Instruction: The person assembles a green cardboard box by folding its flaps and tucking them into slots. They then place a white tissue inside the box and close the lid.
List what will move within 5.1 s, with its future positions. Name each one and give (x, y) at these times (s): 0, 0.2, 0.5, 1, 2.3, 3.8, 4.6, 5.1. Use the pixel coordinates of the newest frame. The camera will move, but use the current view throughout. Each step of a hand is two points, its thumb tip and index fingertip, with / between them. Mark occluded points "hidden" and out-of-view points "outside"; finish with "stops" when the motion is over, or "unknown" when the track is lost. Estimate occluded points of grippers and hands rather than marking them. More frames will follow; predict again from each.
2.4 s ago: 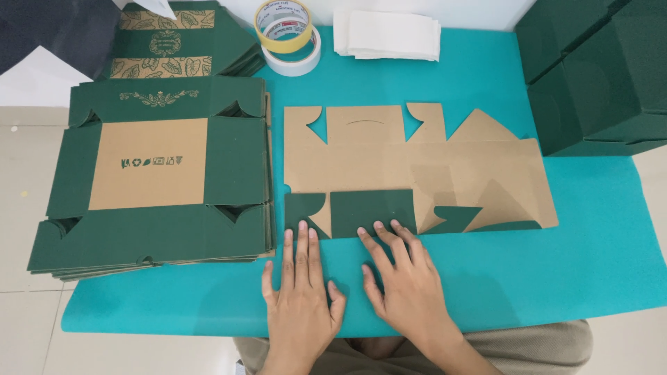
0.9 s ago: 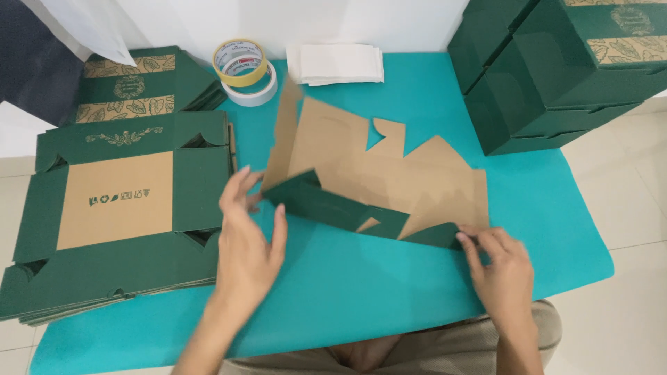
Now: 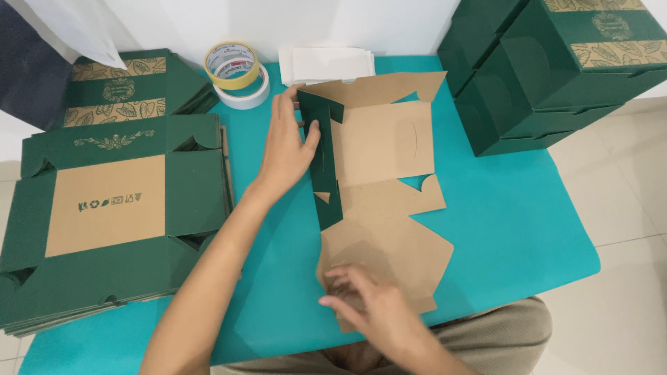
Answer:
green cardboard box with brown interior: (377, 182) (375, 189) (378, 192) (379, 195) (364, 175) (351, 173) stops
left hand: (316, 122)/(304, 86) (310, 125)/(299, 88) (313, 131)/(301, 89) (390, 338)/(391, 324) (243, 197)/(251, 191) (283, 217)/(274, 201) (290, 253)/(286, 221) (284, 252)/(273, 223)
right hand: (325, 303)/(328, 278) (399, 186)/(434, 146) (398, 154)/(430, 108) (400, 154)/(389, 132) (430, 230)/(431, 213) (316, 215)/(318, 202) (330, 237)/(311, 212) (347, 230)/(327, 209)

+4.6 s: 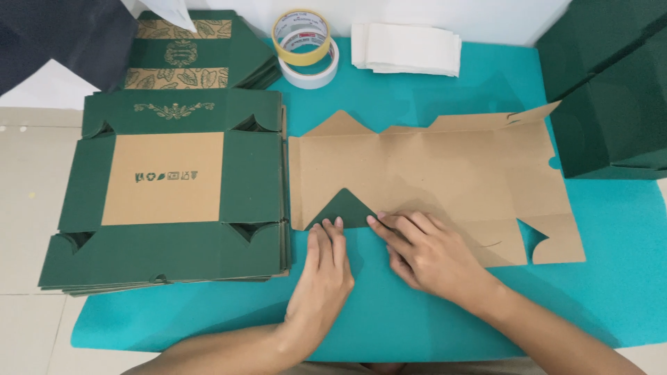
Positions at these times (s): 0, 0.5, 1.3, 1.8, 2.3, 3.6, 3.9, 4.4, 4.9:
left hand: (338, 256)/(338, 221) (332, 255)/(324, 222) (402, 229)/(393, 212) (387, 219)/(403, 213) (381, 237)/(391, 230) (433, 260)/(447, 230) (445, 260)/(443, 224) (424, 268)/(428, 242) (440, 262)/(452, 225)
right hand: (386, 248)/(369, 218) (407, 245)/(389, 219) (428, 233)/(419, 204) (419, 217)/(428, 178) (405, 219)/(426, 167) (524, 233)/(497, 213) (524, 232)/(500, 210) (528, 227)/(502, 209) (541, 199)/(513, 187)

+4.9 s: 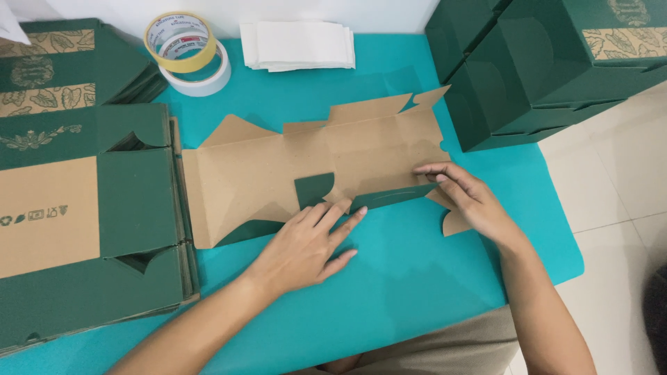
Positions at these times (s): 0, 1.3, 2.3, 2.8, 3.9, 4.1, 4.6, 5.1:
left hand: (356, 253)/(363, 215) (352, 246)/(350, 210) (349, 246)/(354, 208) (351, 246)/(356, 205) (349, 246)/(353, 210) stops
right hand: (440, 176)/(417, 168) (359, 205)/(400, 142) (416, 190)/(449, 152) (444, 220)/(445, 192) (458, 187)/(467, 182) (449, 184)/(477, 151) (428, 187)/(462, 155) (444, 186)/(462, 156)

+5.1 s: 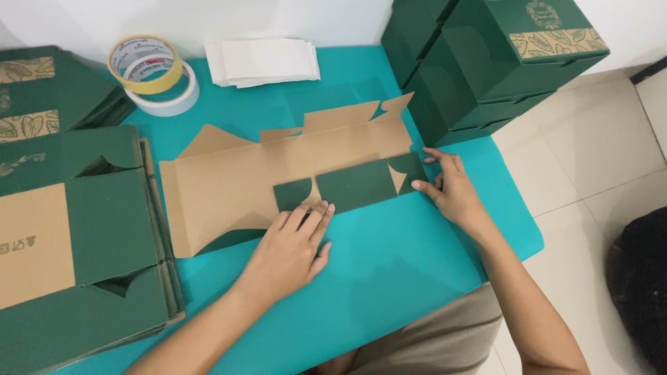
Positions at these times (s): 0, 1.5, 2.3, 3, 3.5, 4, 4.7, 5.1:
green cardboard box with brown interior: (305, 174) (308, 169) (303, 171) (302, 167) (301, 159) (297, 160) (265, 168) (265, 176)
left hand: (330, 247)/(329, 213) (345, 195)/(347, 193) (354, 196)/(352, 204) (286, 205)/(269, 181) (307, 201)/(303, 197) (290, 211)/(288, 211) (278, 224)/(287, 219) (283, 228)/(293, 217)
right hand: (414, 182)/(427, 153) (400, 171)/(396, 172) (382, 186)/(369, 182) (385, 185)/(385, 182) (386, 185)/(385, 184) (375, 190)/(373, 190) (345, 219)/(337, 214) (344, 221)/(337, 219)

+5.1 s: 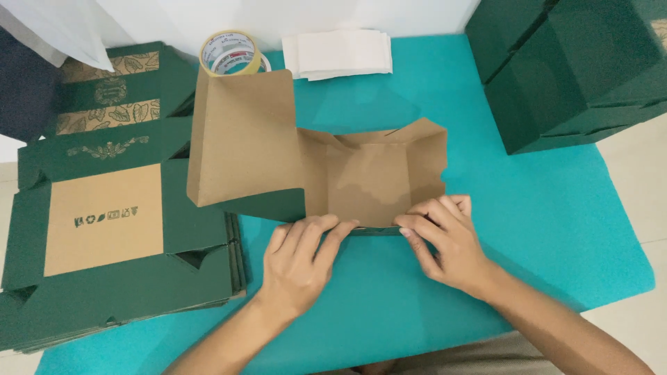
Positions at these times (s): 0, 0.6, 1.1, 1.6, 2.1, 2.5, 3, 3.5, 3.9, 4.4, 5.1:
green cardboard box with brown interior: (328, 175) (334, 181) (345, 181) (349, 176) (374, 169) (386, 168) (388, 170) (391, 174) (390, 173) (390, 166) (401, 174)
left hand: (341, 229)/(352, 219) (336, 225)/(365, 211) (348, 233)/(375, 214) (369, 246)/(366, 222) (323, 211)/(331, 179) (330, 223)/(321, 216) (335, 238)/(319, 229) (313, 246)/(297, 245) (303, 265)/(284, 258) (347, 235)/(338, 217) (346, 233)/(332, 234)
right hand: (404, 229)/(397, 225) (395, 231)/(387, 231) (391, 232)/(385, 227) (465, 148)/(431, 139) (425, 281)/(413, 242) (357, 292)/(352, 255) (371, 246)/(363, 216) (373, 224)/(371, 209) (374, 218)/(374, 205) (395, 219)/(381, 197) (446, 223)/(453, 224)

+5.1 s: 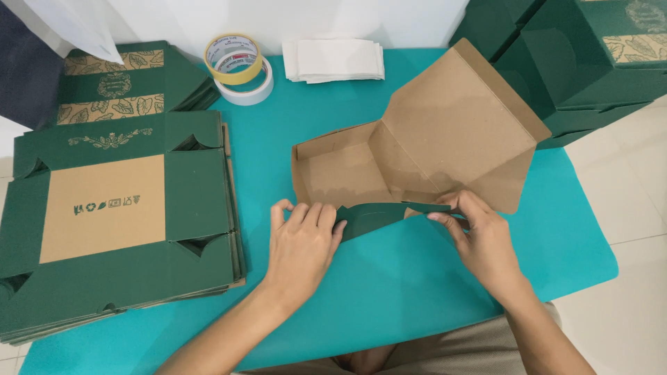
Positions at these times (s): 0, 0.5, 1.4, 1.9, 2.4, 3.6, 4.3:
left hand: (343, 221)/(330, 222) (342, 220)/(331, 222) (350, 238)/(354, 233) (357, 240)/(359, 236) (360, 238)/(359, 236) (355, 234)/(333, 239) (362, 232)/(342, 243)
right hand: (435, 213)/(441, 213) (440, 214)/(446, 217) (421, 210)/(417, 208) (418, 212)/(417, 207) (415, 214)/(403, 210) (421, 228)/(399, 221) (418, 235)/(391, 226)

